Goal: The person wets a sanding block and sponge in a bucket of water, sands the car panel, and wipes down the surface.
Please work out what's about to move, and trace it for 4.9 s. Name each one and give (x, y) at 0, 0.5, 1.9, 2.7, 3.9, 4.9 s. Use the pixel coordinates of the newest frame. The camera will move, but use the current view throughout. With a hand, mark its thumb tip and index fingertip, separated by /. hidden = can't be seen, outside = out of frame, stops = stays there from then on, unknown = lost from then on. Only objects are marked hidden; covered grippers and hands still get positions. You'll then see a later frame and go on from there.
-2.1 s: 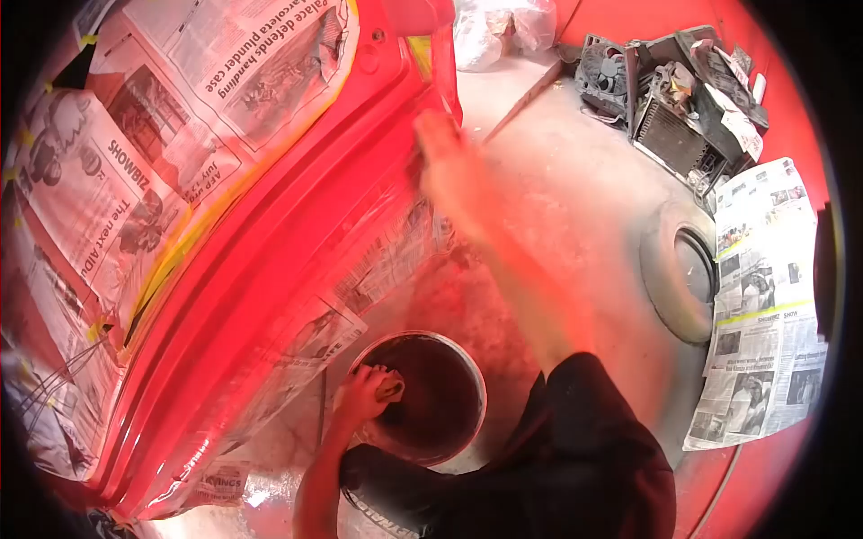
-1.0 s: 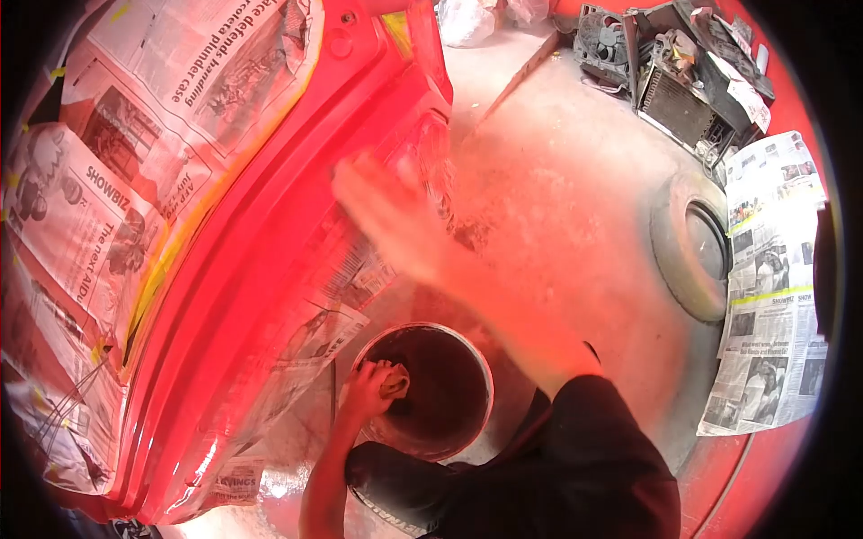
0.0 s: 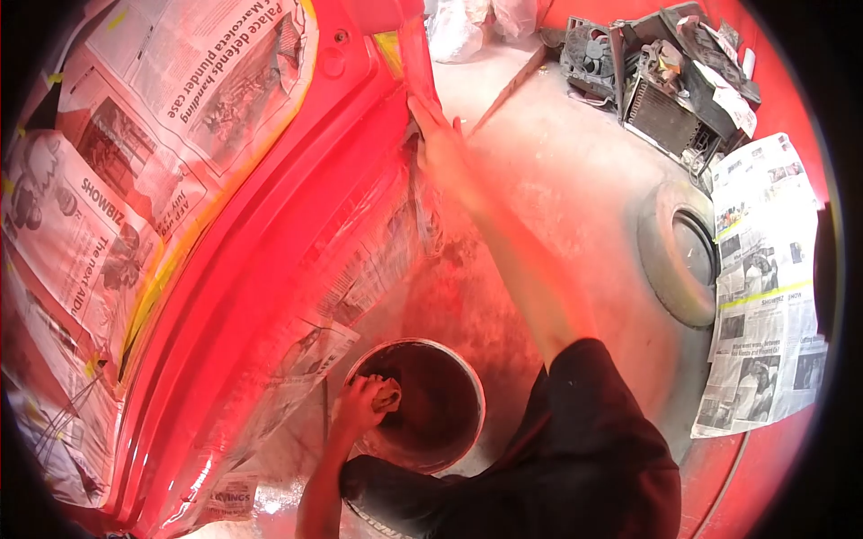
dark sanding block: (419, 119) (417, 121) (250, 328) (395, 154) (416, 114) (373, 170)
left hand: (385, 408)/(383, 384) (385, 409)/(384, 386) (348, 393)/(367, 379) (386, 406)/(383, 384) stops
right hand: (427, 139)/(413, 99) (429, 140)/(408, 96) (268, 359)/(235, 331) (378, 191)/(365, 149) (423, 135)/(408, 95) (359, 202)/(345, 167)

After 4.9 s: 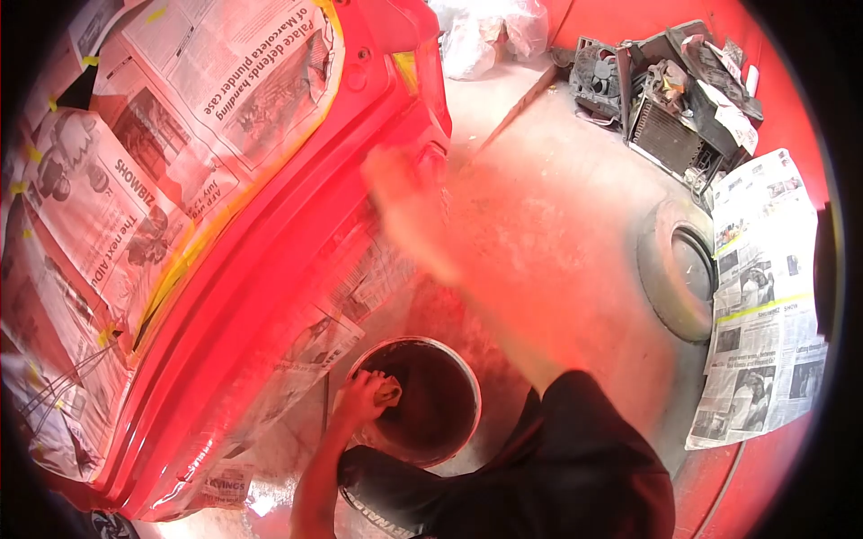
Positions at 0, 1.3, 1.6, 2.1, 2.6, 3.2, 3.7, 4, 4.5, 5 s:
dark sanding block: (388, 175) (303, 250) (276, 304) (328, 251) (408, 170) (420, 138) (360, 203) (402, 364) (433, 364) (437, 370)
left hand: (383, 402)/(385, 380) (387, 402)/(385, 376) (390, 403)/(388, 375) (386, 404)/(386, 379) (385, 403)/(385, 381) (384, 402)/(384, 379) (386, 402)/(386, 378) (397, 408)/(393, 389) (415, 401)/(408, 397) (390, 414)/(389, 401)
right hand: (374, 202)/(363, 171) (323, 285)/(289, 250) (296, 325)/(268, 292) (343, 274)/(313, 240) (409, 189)/(389, 152) (410, 162)/(403, 125) (343, 235)/(339, 199) (394, 373)/(380, 348) (431, 375)/(422, 363) (432, 376)/(423, 364)

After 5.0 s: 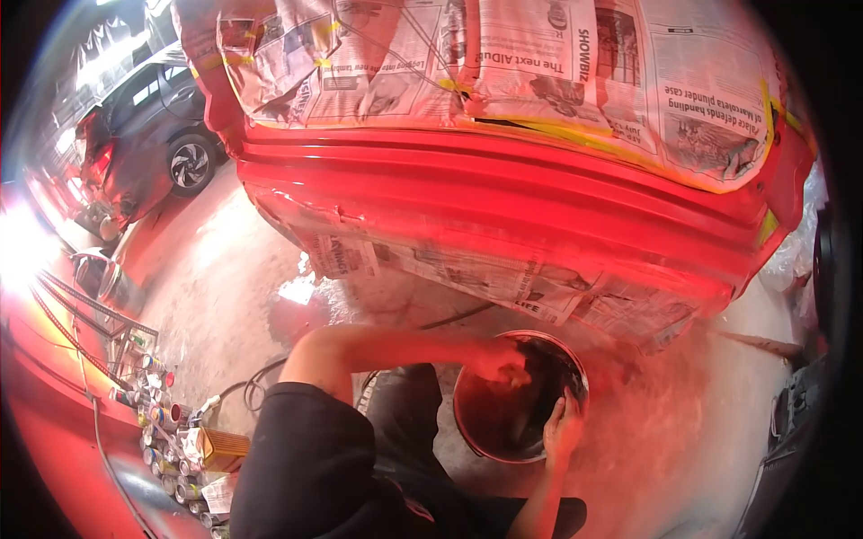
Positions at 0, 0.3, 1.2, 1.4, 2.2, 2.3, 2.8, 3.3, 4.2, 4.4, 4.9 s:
dark sanding block: (569, 402) (566, 406) (564, 392) (560, 398) (542, 380) (532, 374) (497, 388) (501, 405) (636, 250) (704, 265) (688, 262)
yellow sponge cloth: (510, 369) (503, 231) (744, 253) (723, 263) (579, 201) (581, 202) (586, 211) (586, 213) (572, 203) (564, 194) (537, 181)
left hand: (507, 380)/(517, 374) (500, 258)/(512, 213) (738, 273)/(754, 260) (708, 281)/(733, 280) (544, 234)/(602, 221) (546, 233)/(603, 221) (557, 232)/(609, 221) (560, 230)/(606, 221) (555, 219)/(580, 200) (550, 210)/(572, 189) (535, 191)/(543, 162)
right hand: (563, 400)/(568, 387) (559, 399)/(564, 387) (558, 400)/(567, 392) (554, 403)/(563, 399) (540, 387)/(545, 371) (524, 373)/(533, 363) (495, 398)/(505, 397) (501, 384)/(506, 383) (615, 244)/(662, 256) (681, 242)/(709, 268) (671, 242)/(699, 264)

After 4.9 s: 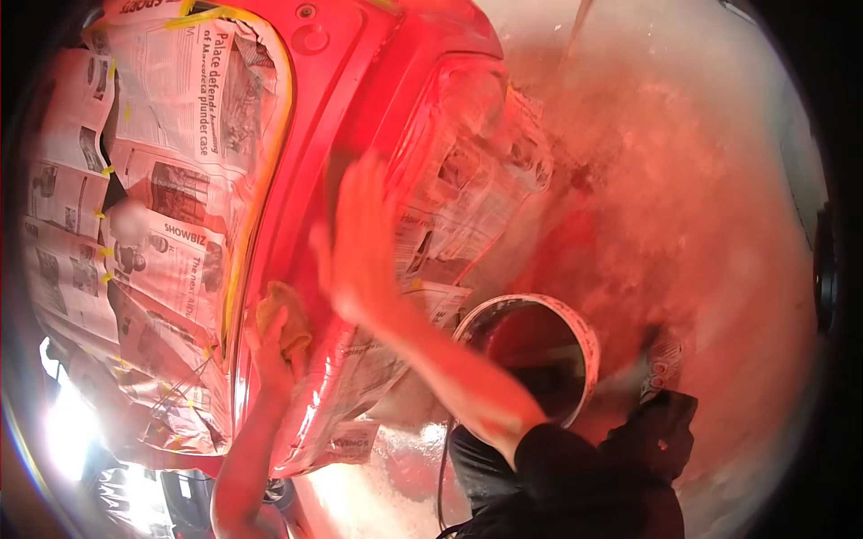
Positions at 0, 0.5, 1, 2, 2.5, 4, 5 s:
dark sanding block: (348, 189) (343, 202) (392, 109) (360, 227) (321, 265) (382, 99) (322, 293)
right hand: (312, 227)/(355, 166) (325, 215)/(361, 155) (344, 147)/(388, 92) (333, 281)/(361, 213) (307, 303)/(324, 249) (341, 148)/(389, 94) (321, 316)/(323, 270)

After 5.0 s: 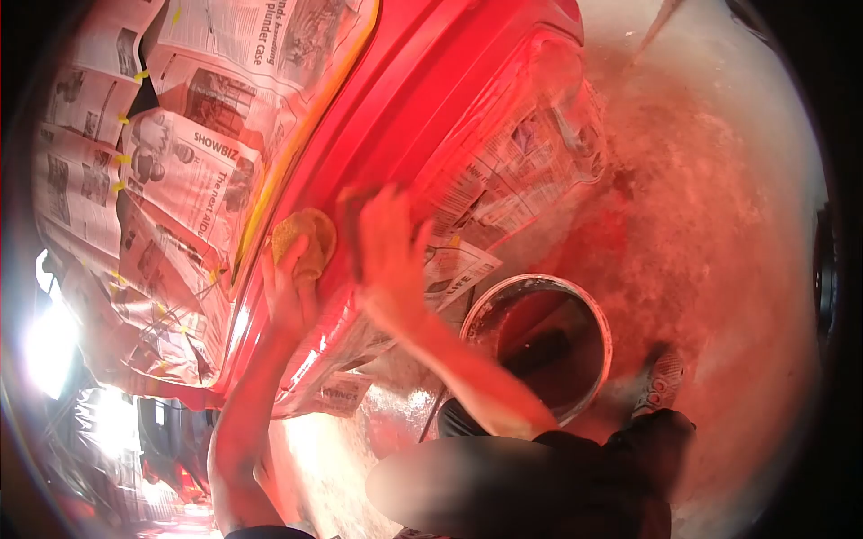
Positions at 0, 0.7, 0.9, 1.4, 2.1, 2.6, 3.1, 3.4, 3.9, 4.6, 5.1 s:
dark sanding block: (361, 229) (461, 82) (409, 153) (485, 45) (495, 34) (506, 26) (478, 63) (489, 40) (515, 13) (519, 13) (366, 221)
right hand: (354, 253)/(370, 203) (415, 123)/(470, 74) (387, 168)/(434, 114) (448, 58)/(498, 29) (459, 45)/(511, 20) (467, 38)/(512, 17) (445, 68)/(499, 40) (453, 47)/(508, 25) (469, 23)/(522, 6) (479, 23)/(526, 7) (344, 241)/(389, 180)

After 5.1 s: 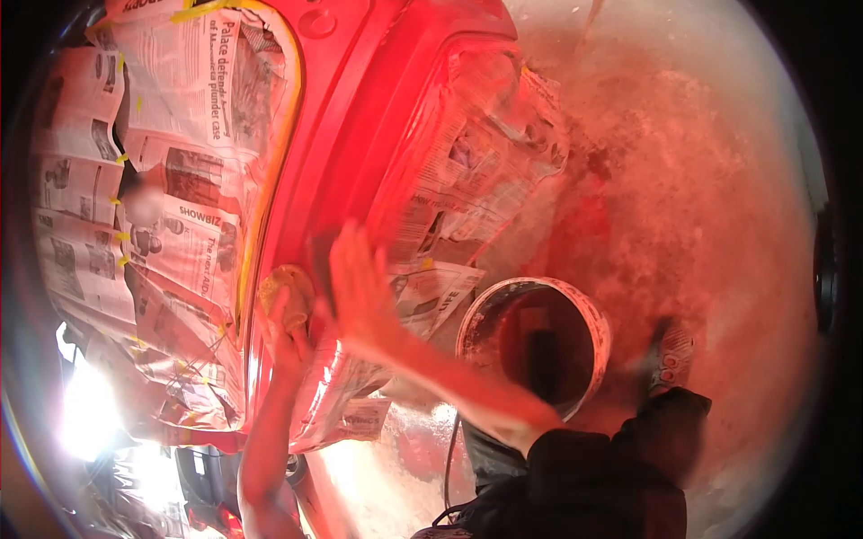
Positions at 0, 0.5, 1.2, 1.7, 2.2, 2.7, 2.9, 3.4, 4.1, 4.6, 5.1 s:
dark sanding block: (330, 267) (361, 164) (374, 117) (413, 44) (401, 66) (406, 60) (329, 264) (323, 290) (411, 56) (513, 178) (514, 277)
yellow sponge cloth: (287, 295) (287, 295) (287, 297) (288, 297) (287, 296) (286, 294) (285, 294) (285, 294) (287, 295) (316, 183) (358, 91)
left hand: (290, 317)/(283, 288) (291, 317)/(280, 288) (291, 316)/(280, 288) (292, 317)/(282, 287) (292, 315)/(280, 286) (292, 315)/(280, 287) (292, 317)/(281, 289) (290, 318)/(282, 289) (297, 317)/(280, 287) (338, 198)/(317, 155) (386, 94)/(356, 61)
right hand: (317, 286)/(342, 227) (330, 209)/(370, 149) (347, 129)/(396, 78) (372, 72)/(423, 37) (369, 73)/(420, 34) (363, 99)/(414, 52) (316, 285)/(342, 226) (313, 299)/(341, 238) (365, 91)/(416, 50) (486, 201)/(511, 161) (503, 280)/(520, 278)

